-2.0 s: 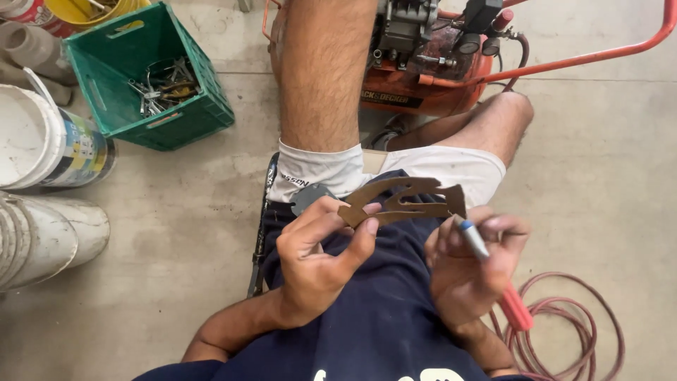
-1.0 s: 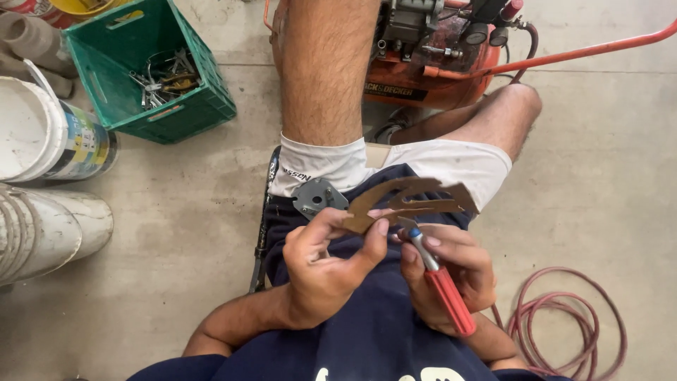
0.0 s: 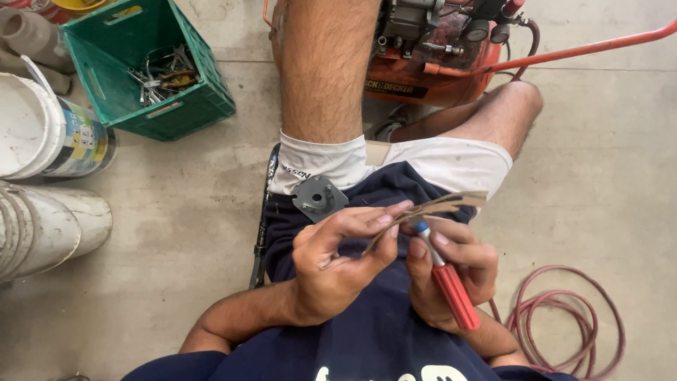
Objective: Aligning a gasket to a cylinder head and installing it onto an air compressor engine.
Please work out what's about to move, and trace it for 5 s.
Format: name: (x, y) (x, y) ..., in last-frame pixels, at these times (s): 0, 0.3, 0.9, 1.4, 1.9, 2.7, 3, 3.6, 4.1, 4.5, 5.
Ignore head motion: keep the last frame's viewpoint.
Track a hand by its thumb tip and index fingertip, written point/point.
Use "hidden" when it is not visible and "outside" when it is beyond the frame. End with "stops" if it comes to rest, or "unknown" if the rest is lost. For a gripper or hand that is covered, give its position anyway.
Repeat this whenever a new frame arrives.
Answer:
brown paper gasket: (425, 210) (426, 210) (436, 220) (437, 217) (433, 217) (405, 199) (391, 192) (389, 189) (388, 209) (389, 206) (416, 219)
red-handled craft knife: (445, 274) (446, 275) (441, 277) (432, 279) (432, 276) (459, 271) (484, 269) (473, 255) (473, 254) (478, 256) (476, 250)
left hand: (400, 240)/(383, 229) (397, 236)/(378, 226) (405, 238)/(377, 237) (407, 233)/(380, 240) (409, 234)/(380, 238) (392, 221)/(368, 235) (388, 219)/(372, 204) (394, 222)/(386, 198) (396, 226)/(377, 211) (389, 221)/(390, 201) (394, 233)/(359, 174)
right hand: (414, 249)/(442, 243) (415, 251)/(444, 246) (410, 248)/(436, 249) (406, 247)/(430, 249) (404, 245)/(433, 249) (428, 234)/(457, 234) (440, 242)/(458, 236) (437, 238)/(446, 219) (439, 241)/(456, 233) (445, 240)/(463, 236) (444, 233)/(465, 231)

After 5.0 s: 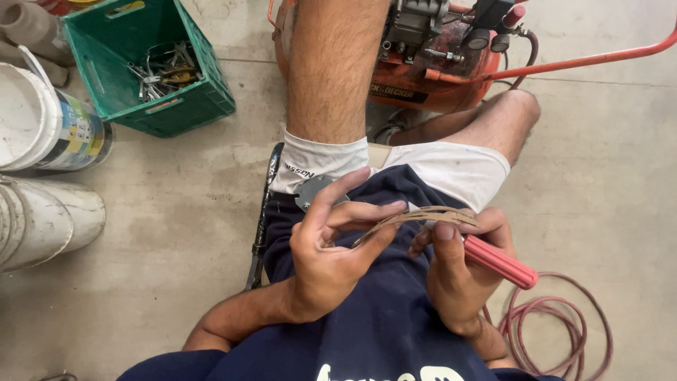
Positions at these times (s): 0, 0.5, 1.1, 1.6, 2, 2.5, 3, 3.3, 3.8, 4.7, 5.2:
brown paper gasket: (419, 216) (418, 214) (420, 215) (417, 212) (417, 210) (416, 213) (418, 215) (418, 222) (417, 211) (412, 195) (412, 192)
red-handled craft knife: (476, 249) (475, 249) (473, 245) (471, 244) (467, 241) (474, 246) (477, 244) (476, 242) (470, 239) (461, 237) (460, 237)
left hand: (397, 230)/(365, 171) (398, 226)/(372, 176) (399, 228)/(376, 190) (399, 227)/(375, 197) (397, 229)/(375, 201) (395, 226)/(371, 202) (397, 223)/(371, 199) (394, 227)/(370, 201) (395, 220)/(373, 196) (390, 219)/(375, 197) (391, 216)/(375, 199)
right hand: (445, 231)/(466, 230) (439, 231)/(459, 230) (438, 226)/(458, 228) (436, 227)/(455, 227) (434, 227)/(452, 227) (443, 229)/(459, 229) (446, 226)/(463, 231) (442, 225)/(459, 227) (437, 220)/(453, 224) (427, 217)/(444, 223) (428, 216)/(446, 220)

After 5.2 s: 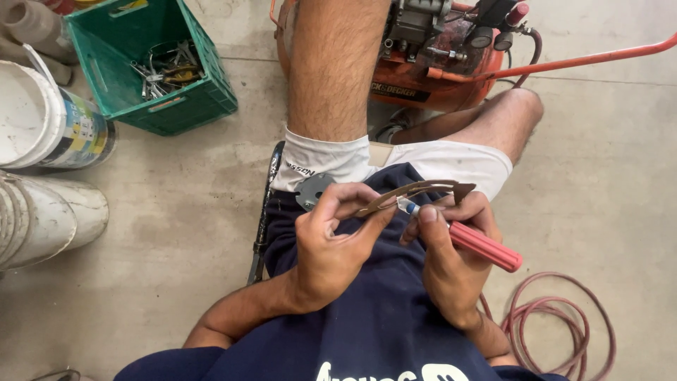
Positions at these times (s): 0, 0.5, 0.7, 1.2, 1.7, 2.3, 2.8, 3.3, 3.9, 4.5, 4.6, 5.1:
red-handled craft knife: (462, 235) (459, 236) (459, 234) (457, 234) (457, 234) (461, 231) (456, 233) (455, 234) (454, 228) (454, 229) (453, 228) (448, 228)
right hand: (430, 214)/(449, 218) (428, 217)/(445, 220) (428, 216)/(444, 219) (427, 217)/(443, 220) (427, 216)/(443, 218) (429, 213)/(445, 217) (426, 217)/(443, 217) (426, 217)/(442, 218) (425, 212)/(439, 215) (423, 213)/(441, 215) (423, 213)/(440, 215) (417, 211)/(434, 215)

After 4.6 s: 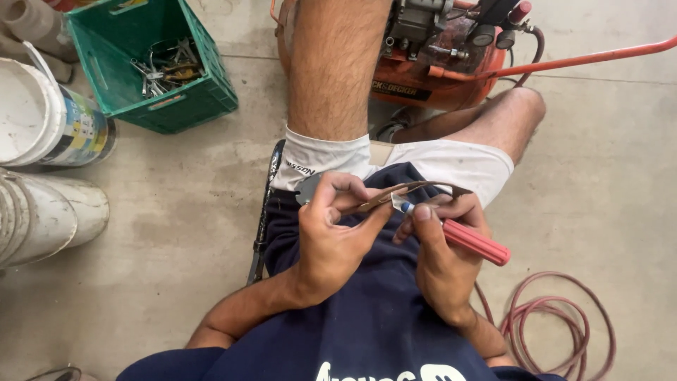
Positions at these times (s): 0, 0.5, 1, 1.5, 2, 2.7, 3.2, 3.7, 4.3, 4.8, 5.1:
brown paper gasket: (413, 188) (413, 180) (415, 179) (412, 175) (411, 176) (406, 177) (411, 172) (377, 207) (374, 213) (373, 216) (366, 214)
red-handled craft knife: (453, 230) (448, 229) (448, 226) (446, 226) (443, 225) (493, 244) (450, 207) (450, 214) (439, 214) stops
left hand: (392, 212)/(364, 195) (392, 210)/(367, 194) (393, 208)/(366, 196) (387, 207)/(361, 192) (393, 204)/(364, 188) (403, 193)/(359, 184) (391, 204)/(385, 164) (384, 220)/(383, 220) (380, 224)/(378, 221) (374, 211)/(377, 209) (385, 226)/(370, 213)
right hand: (423, 214)/(440, 216) (417, 212)/(434, 216) (419, 209)/(435, 213) (415, 210)/(434, 212) (415, 209)/(432, 211) (483, 211)/(484, 211) (399, 200)/(430, 184) (400, 217)/(431, 206) (394, 224)/(423, 210) (391, 222)/(420, 213) (390, 219)/(422, 214)

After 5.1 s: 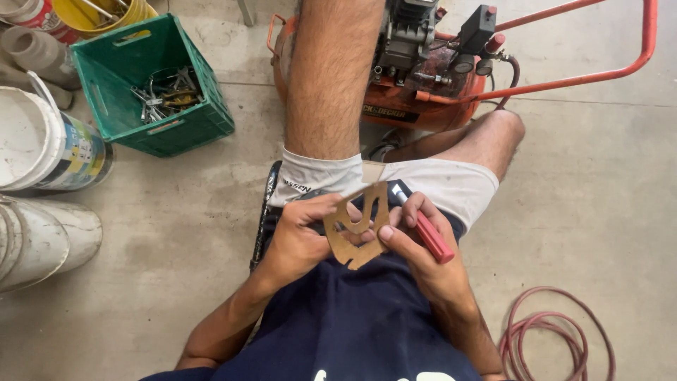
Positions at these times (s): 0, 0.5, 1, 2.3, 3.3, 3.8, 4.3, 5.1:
brown paper gasket: (358, 225) (356, 219) (362, 214) (428, 185) outside outside outside outside
red-handled craft knife: (424, 224) (424, 227) (431, 224) (486, 215) outside outside outside outside
gray notched metal plate: (313, 197) (313, 197) (313, 197) (330, 220) hidden hidden outside outside
left hand: (375, 236)/(362, 225) (371, 229)/(360, 221) (365, 212)/(370, 212) (331, 200)/(323, 179) unknown
right hand: (381, 230)/(411, 225) (381, 228)/(410, 225) (384, 220)/(416, 219) (444, 196)/(470, 202) outside outside outside outside

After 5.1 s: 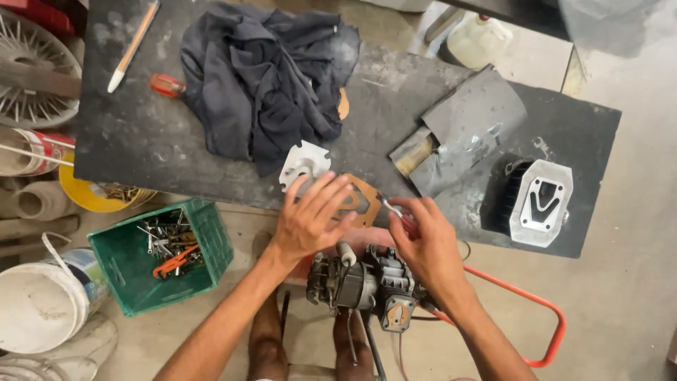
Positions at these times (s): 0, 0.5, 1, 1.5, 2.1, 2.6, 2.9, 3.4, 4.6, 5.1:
brown paper gasket: (355, 202) (355, 194) (352, 200) (355, 204) (356, 208) (360, 207) (362, 200) (361, 208) (338, 299) (326, 368)
red-handled craft knife: (403, 216) (389, 210) (383, 214) (382, 219) hidden hidden hidden (399, 217) (384, 285) (371, 353)
left hand: (354, 208)/(351, 183) (360, 203)/(355, 175) (356, 207)/(350, 181) (359, 213)/(353, 187) (360, 215)/(354, 189) (361, 215)/(356, 200) (361, 215)/(358, 200) (358, 212)/(356, 201) (323, 278)/(334, 262) (334, 380)/(336, 367)
right hand: (393, 220)/(390, 202) (375, 203)/(375, 196) (370, 208)/(369, 203) (370, 214)/(370, 211) (376, 216)/(376, 214) (381, 217)/(382, 216) (381, 216)/(380, 215) (392, 217)/(393, 210) (364, 295)/(360, 285) (354, 362)/(355, 349)

